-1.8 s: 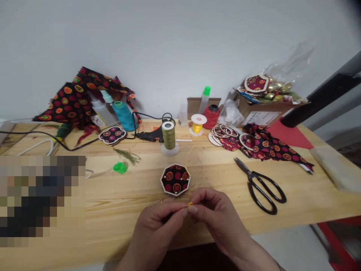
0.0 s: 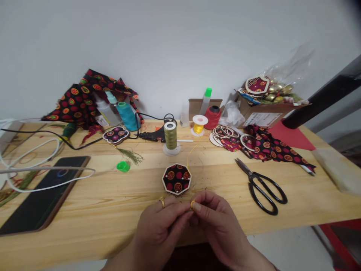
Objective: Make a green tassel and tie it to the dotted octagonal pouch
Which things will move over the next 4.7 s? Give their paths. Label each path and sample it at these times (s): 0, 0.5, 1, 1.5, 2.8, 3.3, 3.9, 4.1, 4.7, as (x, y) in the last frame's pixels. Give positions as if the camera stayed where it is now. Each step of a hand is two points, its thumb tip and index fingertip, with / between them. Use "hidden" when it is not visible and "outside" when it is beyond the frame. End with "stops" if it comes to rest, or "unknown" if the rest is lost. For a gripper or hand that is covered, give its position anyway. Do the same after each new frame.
left hand: (186, 211)/(198, 213) (187, 212)/(197, 216) (187, 208)/(195, 213) (186, 206)/(193, 210) (185, 206)/(193, 212) (185, 207)/(194, 215) (181, 206)/(191, 210) (184, 207)/(193, 209) (186, 210)/(196, 211)
right hand: (195, 206)/(196, 207) (193, 207)/(196, 207) (192, 205)/(193, 208) (191, 203)/(191, 206) (195, 202)/(193, 206) (197, 203)/(191, 205) (194, 204)/(187, 208) (190, 202)/(190, 212) (192, 203)/(191, 208)

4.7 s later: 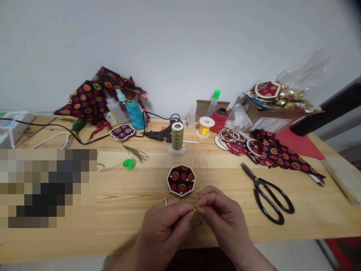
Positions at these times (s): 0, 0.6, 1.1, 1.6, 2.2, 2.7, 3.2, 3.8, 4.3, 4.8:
green tassel with yellow cord: (195, 210) (196, 208) (196, 206) (199, 210) (193, 209) (192, 208) (196, 207) (196, 210) (197, 206) (195, 218)
left hand: (192, 212)/(201, 215) (194, 213)/(204, 216) (193, 209)/(205, 211) (199, 213)/(210, 217) (193, 211)/(201, 215) (195, 209)/(203, 215) (199, 207)/(208, 213) (195, 210)/(196, 228) (196, 211)/(202, 229) (163, 224)/(170, 215)
right hand: (198, 205)/(198, 210) (207, 200)/(206, 208) (203, 198)/(202, 204) (198, 207)/(207, 224) (219, 187)/(228, 213) (194, 206)/(196, 205) (201, 198)/(202, 210) (202, 198)/(205, 210) (202, 191)/(206, 199) (207, 201)/(215, 211)

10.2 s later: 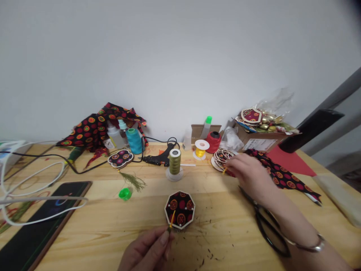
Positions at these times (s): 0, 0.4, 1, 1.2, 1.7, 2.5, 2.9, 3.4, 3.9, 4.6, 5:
green tassel with yellow cord: hidden (173, 230) (175, 227) (175, 212) (187, 214) (193, 222) (195, 227) (187, 216) (187, 216) (199, 241) (192, 227)
short piece of yellow cord: (225, 171) (236, 173) stops
right hand: (231, 167)/(225, 169) (225, 202)/(216, 201) (214, 205)/(211, 213) (209, 206)/(210, 216) (206, 209)/(206, 221) (202, 210)/(198, 222) (195, 215)/(194, 222) (195, 219)/(190, 226) (197, 232)/(189, 237) (195, 226)/(194, 234) (196, 225)/(193, 235)

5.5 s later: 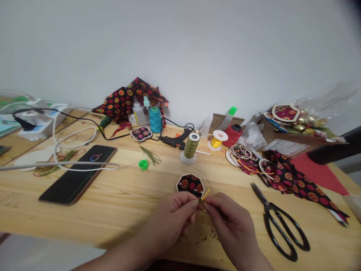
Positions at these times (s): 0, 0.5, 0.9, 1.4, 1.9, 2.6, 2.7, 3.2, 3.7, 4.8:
left hand: (200, 198)/(195, 215) (198, 198)/(195, 214) (198, 197)/(197, 213) (196, 197)/(195, 213) (195, 198)/(194, 215) (197, 199)/(197, 215) (197, 199)/(197, 213) (198, 203)/(197, 214) (196, 202)/(196, 217) (201, 213)/(207, 226)
right hand: (208, 205)/(201, 208) (210, 211)/(201, 208) (208, 212)/(199, 213) (209, 214)/(199, 218) (207, 216)/(199, 220) (203, 207)/(198, 214) (203, 209)/(197, 213) (205, 213)/(196, 214) (204, 219)/(195, 227) (212, 215)/(203, 222)

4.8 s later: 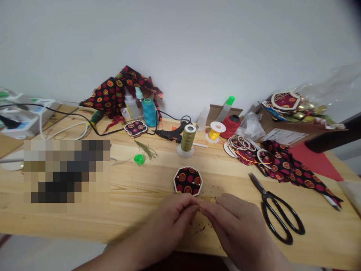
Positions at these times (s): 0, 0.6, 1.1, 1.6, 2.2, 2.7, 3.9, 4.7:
green tassel with yellow cord: hidden (183, 183) (176, 193) (175, 204) (161, 193) (166, 193) (190, 206) (177, 185)
olive green thread spool: (188, 139) (188, 139) (188, 139) (188, 139) (188, 139) (188, 139) (225, 140) (225, 139)
left hand: (198, 205)/(204, 217) (185, 183)/(188, 189) (178, 192)/(182, 200) (177, 201)/(179, 213) (162, 191)/(164, 202) (172, 191)/(173, 202) (190, 205)/(195, 216) (179, 185)/(182, 189)
right hand: (209, 207)/(201, 214) (205, 185)/(200, 192) (215, 161)/(212, 167) (196, 117)/(193, 124) (264, 61)/(261, 62) (305, 154)/(305, 146) (219, 149)/(221, 149) (185, 198)/(194, 163)

